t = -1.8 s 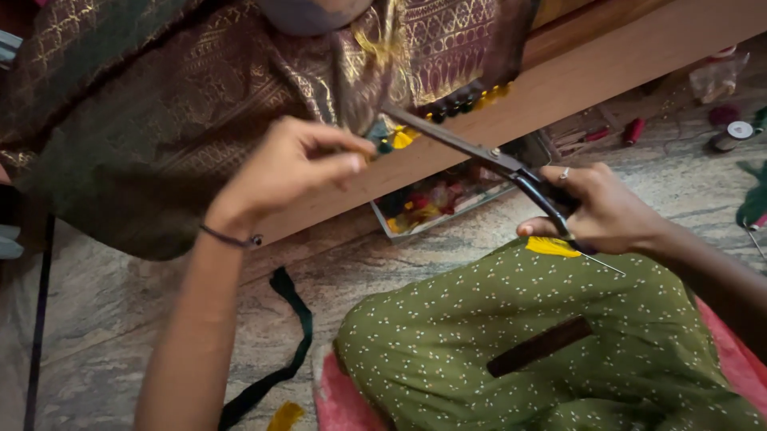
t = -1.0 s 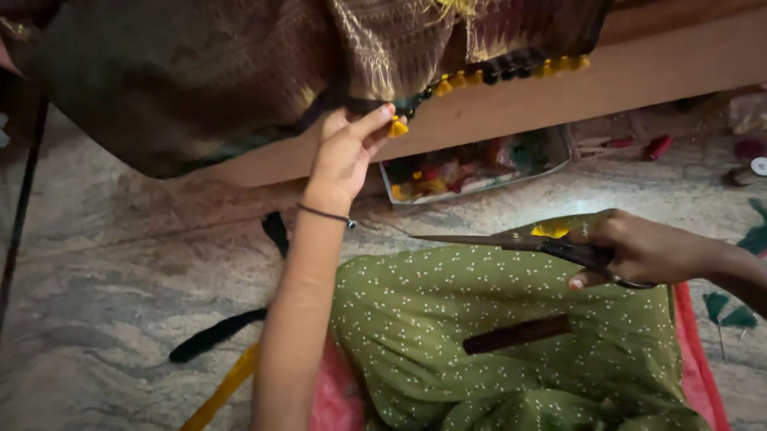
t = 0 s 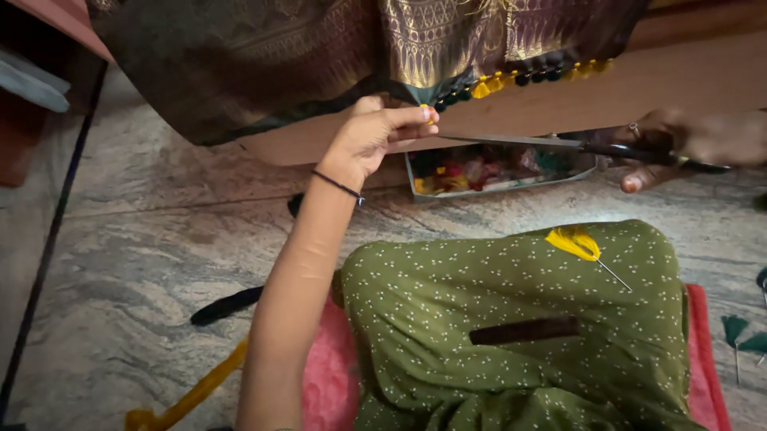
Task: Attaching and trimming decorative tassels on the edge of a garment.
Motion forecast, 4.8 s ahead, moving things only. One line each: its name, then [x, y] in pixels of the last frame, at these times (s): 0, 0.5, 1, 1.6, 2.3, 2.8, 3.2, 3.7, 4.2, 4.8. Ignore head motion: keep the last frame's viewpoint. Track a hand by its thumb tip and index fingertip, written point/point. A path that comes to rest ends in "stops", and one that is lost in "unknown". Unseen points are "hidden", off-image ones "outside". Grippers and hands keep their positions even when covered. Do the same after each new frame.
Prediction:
large metal scissors: [593, 147] [580, 141] [571, 136] [576, 138] [579, 139] [571, 134] [581, 144] [568, 141] [582, 177] [525, 399]
maroon and gold saree with tassels: [342, 54] [337, 51] [329, 48] [335, 39] [334, 31] [338, 26] [340, 23] [336, 24] [331, 23] [323, 33]
left hand: [425, 112]/[425, 111] [423, 112]/[424, 110] [420, 113]/[422, 110] [425, 113]/[424, 109] [427, 111]/[425, 107] [430, 113]/[429, 109] [427, 114]/[427, 112] [431, 118]/[430, 111] [435, 147]/[425, 133] [423, 126]/[427, 122]
right hand: [641, 182]/[635, 157] [635, 170]/[608, 149] [611, 175]/[615, 160] [624, 174]/[617, 133] [611, 179]/[624, 159] [610, 168]/[602, 133] [617, 183]/[615, 144] [607, 182]/[610, 154] [601, 221]/[611, 210] [585, 411]/[552, 390]

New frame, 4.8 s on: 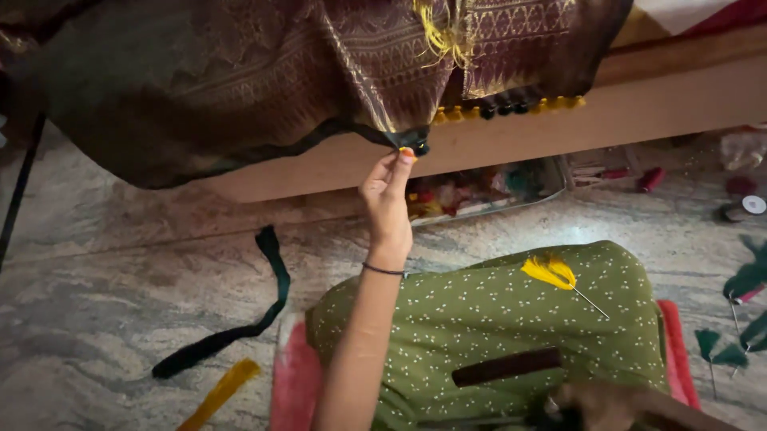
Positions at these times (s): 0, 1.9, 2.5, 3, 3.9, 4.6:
large metal scissors: [527, 419] [561, 170] [559, 167] [547, 183] [507, 420] [519, 396]
maroon and gold saree with tassels: [306, 72] [332, 85] [329, 86] [319, 65] [311, 90] [311, 76]
left hand: [408, 156]/[412, 151] [410, 170]/[403, 146] [406, 165]/[389, 141] [408, 159]/[395, 153] [379, 161]/[382, 158] [381, 163]/[388, 146]
right hand: [588, 426]/[553, 407] [682, 209]/[655, 167] [601, 203]/[591, 170] [597, 221]/[605, 209] [532, 402]/[540, 390] [448, 169]/[462, 142]

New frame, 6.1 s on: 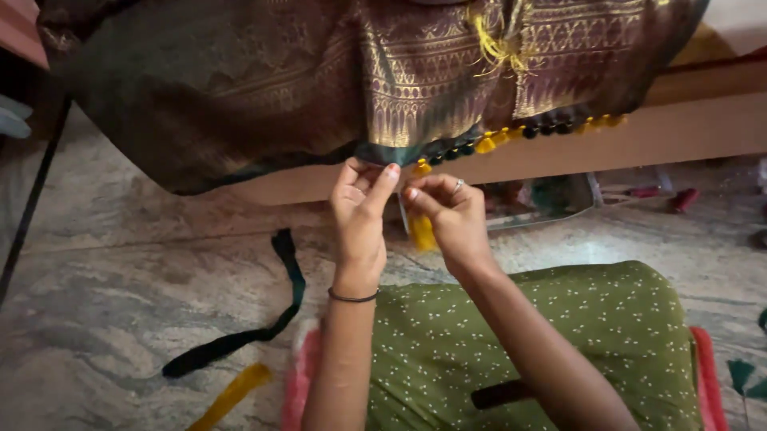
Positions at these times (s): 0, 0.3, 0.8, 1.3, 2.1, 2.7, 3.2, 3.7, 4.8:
yellow thread bundle with needle: [422, 231] [405, 214] [401, 213] [385, 221] [369, 245] [394, 218] [383, 217] [373, 219] [403, 221]
maroon and gold saree with tassels: [336, 84] [330, 82] [333, 81] [327, 85] [291, 74] [321, 68] [316, 78] [307, 84] [329, 85]
left hand: [392, 169]/[384, 161] [393, 169]/[385, 159] [394, 168]/[385, 162] [389, 168]/[380, 169] [406, 173]/[408, 149] [412, 161]/[430, 165] [402, 168]/[423, 168] [397, 176]/[411, 162] [399, 193]/[384, 176]
right hand: [412, 192]/[410, 189] [417, 185]/[417, 182] [414, 186]/[414, 183] [407, 184]/[406, 174] [413, 171]/[416, 167] [428, 117]/[427, 119] [420, 107]/[418, 110] [417, 87]/[415, 87] [411, 170]/[405, 185]

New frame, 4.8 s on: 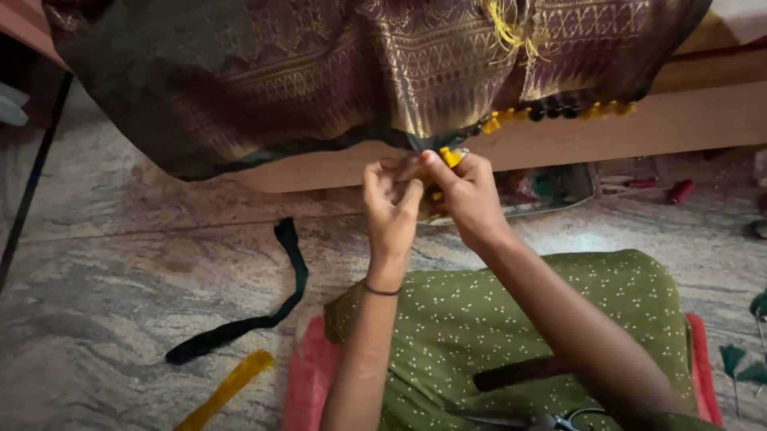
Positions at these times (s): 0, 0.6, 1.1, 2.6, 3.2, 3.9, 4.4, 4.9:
dark brown comb: [519, 372] [531, 372] [497, 217] [474, 189] [506, 371] stops
yellow thread bundle with needle: [431, 194] [451, 167] [427, 171] [433, 170] [422, 168] [430, 171] [426, 168] [425, 166]
maroon and gold saree with tassels: [348, 72] [349, 101] [336, 90] [345, 68] stops
left hand: [414, 177]/[400, 160] [440, 153]/[446, 156] [419, 147]/[427, 154] [428, 153]/[438, 164] [424, 170]/[435, 169] [411, 170]/[422, 175] [428, 171]/[429, 171] [428, 170]/[432, 173]
right hand: [426, 154]/[420, 169] [532, 341]/[519, 329] [547, 227]/[537, 215] [488, 192]/[465, 177] [471, 293]/[462, 278] [432, 183]/[418, 184] [434, 190]/[433, 181] [541, 17]/[529, 0]

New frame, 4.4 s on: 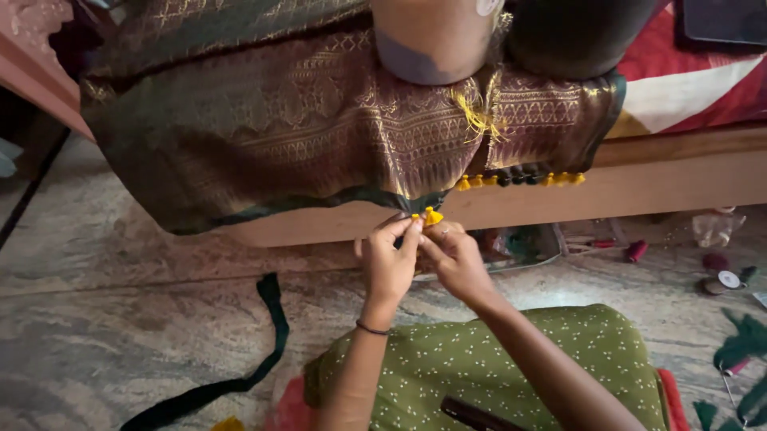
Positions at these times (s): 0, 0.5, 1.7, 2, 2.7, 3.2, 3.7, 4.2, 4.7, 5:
thin gold thread strand: hidden hidden hidden hidden hidden hidden [423, 211] [407, 207] [403, 205] [417, 223]
left hand: [418, 222]/[418, 222] [418, 221]/[421, 223] [418, 215]/[420, 211] [415, 216]/[413, 211] [409, 211]/[406, 204] [410, 213]/[412, 213] [414, 217]/[423, 218] [422, 223]/[423, 227] [407, 224]/[403, 219] [408, 227]/[417, 227]
right hand: [423, 239]/[422, 231] [508, 103]/[498, 91] unknown

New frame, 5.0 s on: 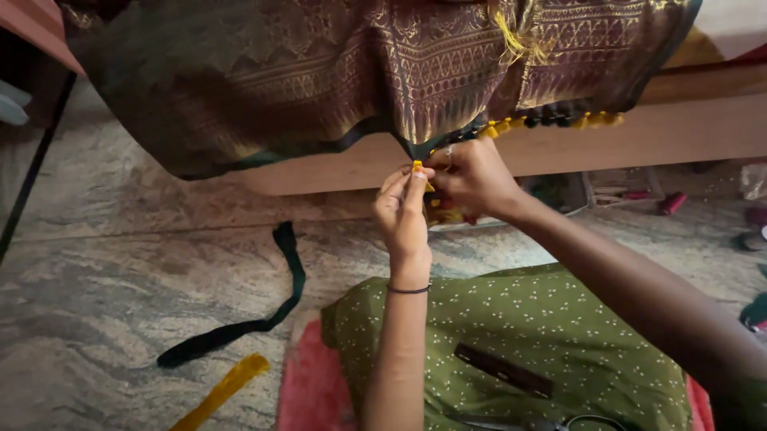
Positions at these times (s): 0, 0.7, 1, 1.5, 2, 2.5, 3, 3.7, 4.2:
thin gold thread strand: [429, 169] [403, 160] [424, 171] [391, 158] [421, 172] [425, 163] [436, 177] [429, 175] [395, 135]
left hand: [419, 173]/[429, 174] [413, 173]/[411, 167] [417, 175]/[429, 179] [408, 173]/[404, 168] [410, 174]/[420, 174] [413, 170]/[411, 168] [420, 167]/[417, 170] [428, 184]/[415, 180] [413, 160]/[410, 157]
right hand: [426, 176]/[423, 168] [402, 146]/[390, 148] [426, 178]/[424, 171] [384, 150]/[395, 144] [419, 176]/[419, 168] [440, 165]/[431, 154] [433, 162]/[427, 163] [430, 156]/[428, 159] [436, 170]/[438, 170]

